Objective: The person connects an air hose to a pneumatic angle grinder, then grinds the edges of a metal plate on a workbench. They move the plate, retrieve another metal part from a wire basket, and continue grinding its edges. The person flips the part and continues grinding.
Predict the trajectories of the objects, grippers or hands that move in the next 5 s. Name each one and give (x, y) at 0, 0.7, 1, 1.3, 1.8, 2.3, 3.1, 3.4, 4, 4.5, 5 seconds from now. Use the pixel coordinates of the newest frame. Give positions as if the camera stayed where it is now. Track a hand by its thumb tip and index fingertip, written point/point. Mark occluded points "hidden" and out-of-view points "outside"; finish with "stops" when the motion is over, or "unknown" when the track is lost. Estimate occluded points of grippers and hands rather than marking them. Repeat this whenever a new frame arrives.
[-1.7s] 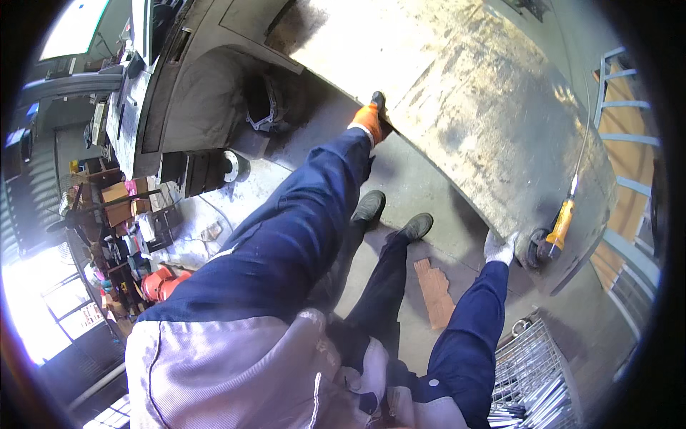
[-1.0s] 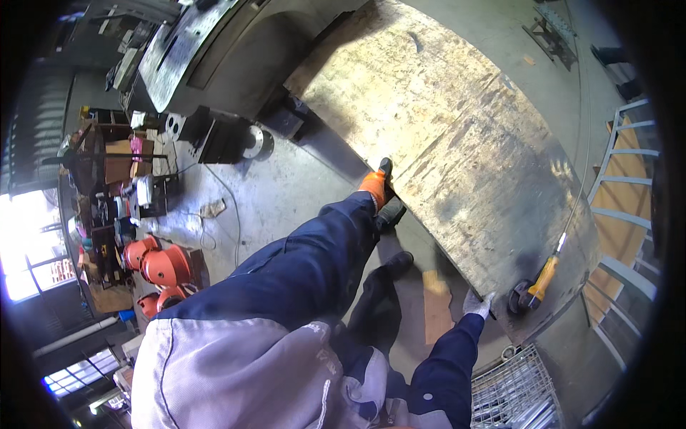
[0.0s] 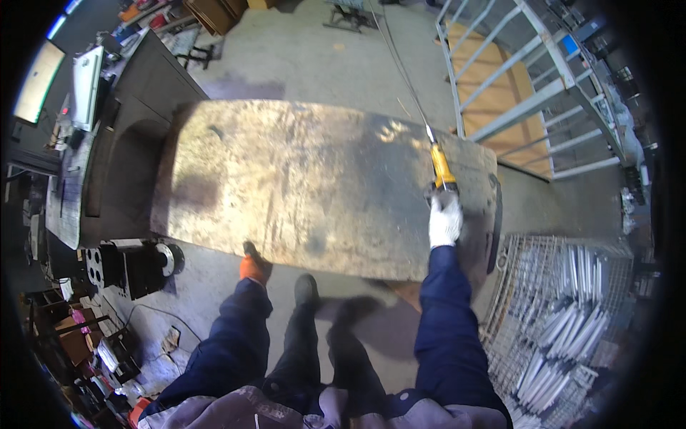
wooden-topped workbench cart: (327, 184) (327, 175) (323, 178) (308, 190) (301, 197) (304, 203) (365, 176) stops
yellow pneumatic angle grinder: (443, 174) (431, 213) (426, 210) (418, 217) (415, 202) (413, 211) (493, 335) (495, 387) hidden hidden outside
air hose: (407, 80) (418, 107) (405, 122) (399, 107) (387, 106) (394, 121) (470, 160) (528, 162) (600, 331) (598, 374) outside
left hand: (262, 245)/(256, 239) (254, 238)/(265, 239) (261, 239)/(267, 238) (263, 252)/(273, 254) (253, 253)/(270, 252) (241, 250)/(258, 245) (411, 110)/(434, 134) (436, 32)/(458, 49) (606, 112)/(601, 113) (539, 412)/(543, 406) (531, 345)/(531, 325)
right hand: (432, 199)/(444, 196) (427, 220)/(442, 212) (431, 217)/(439, 209) (425, 226)/(435, 216) (424, 219)/(433, 207) (414, 237)/(426, 222) (456, 353)/(470, 329) (463, 391)/(479, 372) (462, 427)/(473, 418) outside outside

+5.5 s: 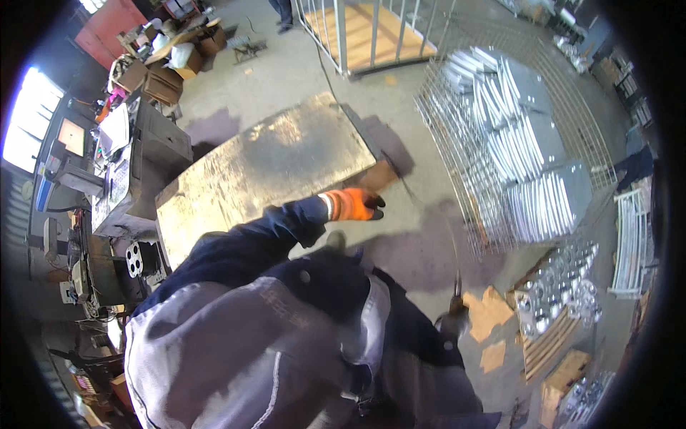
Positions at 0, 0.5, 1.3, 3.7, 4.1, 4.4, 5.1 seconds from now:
yellow pneumatic angle grinder: (454, 313) (488, 220) (577, 194) hidden hidden (587, 186) (587, 186)
air hose: (429, 209) (402, 158) (458, 157) (430, 172) stops
left hand: (378, 216)/(381, 206) (377, 179)/(386, 175) (443, 161)/(439, 157) (414, 169)/(407, 163) (420, 175)/(418, 166) (421, 174)/(417, 167) (436, 163)/(438, 158)
right hand: (453, 311)/(457, 309) (490, 237)/(493, 221) (576, 197)/(575, 192) unknown

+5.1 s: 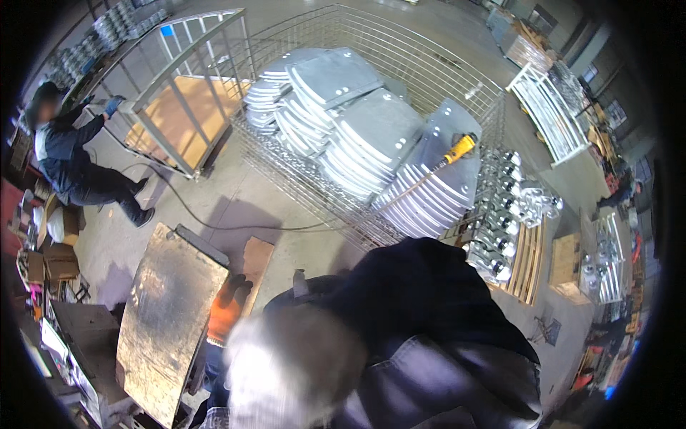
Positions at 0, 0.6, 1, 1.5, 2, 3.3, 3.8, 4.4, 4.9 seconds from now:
yellow pneumatic angle grinder: (461, 148) (461, 148) (461, 148) (459, 153) (459, 152) (469, 131) (442, 122) (411, 139) (421, 139)
air hose: (295, 228) (295, 228) (295, 228) (302, 230) (297, 231) (217, 223) (195, 200) hidden hidden
left hand: (241, 291)/(242, 281) (254, 266)/(255, 239) (291, 264)/(292, 249) (288, 266)/(285, 254) (294, 263)/(292, 254) (288, 165)/(292, 161) (272, 113)/(278, 117) (316, 101)/(318, 89) (320, 77)/(324, 64)
right hand: outside/(263, 417) (331, 238)/(331, 200) (446, 174)/(445, 172) (445, 154)/(450, 154) (448, 148)/(447, 151) (483, 130)/(468, 112) (444, 139)/(442, 126) (405, 169)/(404, 166) (412, 171)/(411, 164)

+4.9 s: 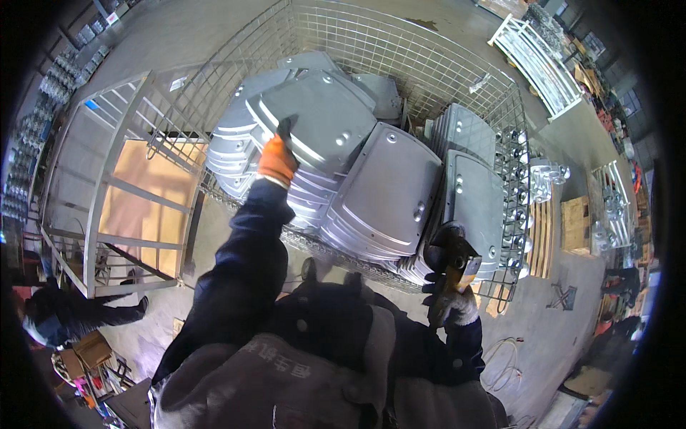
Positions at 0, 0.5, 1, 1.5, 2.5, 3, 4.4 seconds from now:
yellow pneumatic angle grinder: (459, 270) (454, 242) (370, 243) (274, 329) (230, 369) (214, 363) (264, 419)
air hose: hidden hidden (279, 347) (240, 396) (267, 392) (262, 370) (246, 414)
gray metal cover plate: (315, 118) (271, 197) (233, 345) (230, 404) (256, 394) (251, 398) (251, 407)
left hand: (294, 143)/(294, 121) (226, 244)/(223, 224) (227, 371)/(231, 354) (247, 415)/(246, 415) (276, 422)/(278, 412) (272, 426)/(273, 417) outside/(274, 426)
right hand: (445, 298)/(440, 269) (450, 270)/(439, 248) (379, 262)/(373, 254) (289, 341)/(285, 333) (241, 375)/(244, 370) (222, 367)/(225, 362) (272, 422)/(273, 414)

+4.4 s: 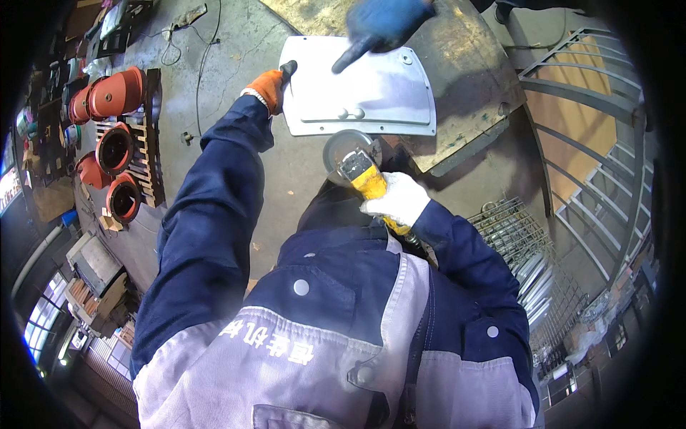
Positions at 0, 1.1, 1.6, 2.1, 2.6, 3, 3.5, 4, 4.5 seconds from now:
yellow pneumatic angle grinder: (370, 182) (373, 187) (359, 193) (355, 201) (350, 189) (331, 180) (322, 164) (342, 169) (334, 164)
left hand: (291, 65)/(295, 82) (294, 71)/(289, 82) (293, 75)/(285, 82) (293, 66)/(290, 82) (296, 67)/(292, 81) (292, 68)/(295, 80) (290, 81)/(288, 80) (289, 64)/(290, 84) (291, 70)/(287, 82)
right hand: (363, 207)/(367, 195) (369, 211)/(373, 198) (355, 218)/(360, 207) (353, 226)/(357, 213) (348, 214)/(356, 200) (330, 204)/(340, 192) (318, 187)/(331, 177) (338, 194)/(348, 185) (330, 189)/(340, 177)

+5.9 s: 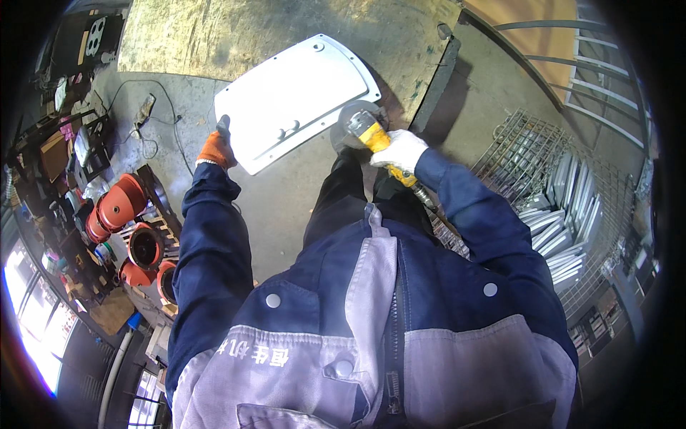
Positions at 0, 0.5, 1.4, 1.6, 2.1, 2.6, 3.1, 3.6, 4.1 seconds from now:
yellow pneumatic angle grinder: (374, 137) (419, 118) (351, 150) (359, 142) (394, 127) (423, 118) (368, 135) (342, 139) (380, 122)
air hose: (450, 227) (459, 228) (437, 231) (443, 234) (454, 228) (457, 227) (449, 223) (436, 219) (451, 215)
right hand: (371, 161)/(379, 153) (408, 137)/(413, 134) (350, 176)/(358, 164) (356, 167)/(364, 156) (387, 150)/(393, 145) (412, 138)/(415, 135) (364, 161)/(371, 153) (343, 163)/(351, 155) (374, 144)/(381, 139)

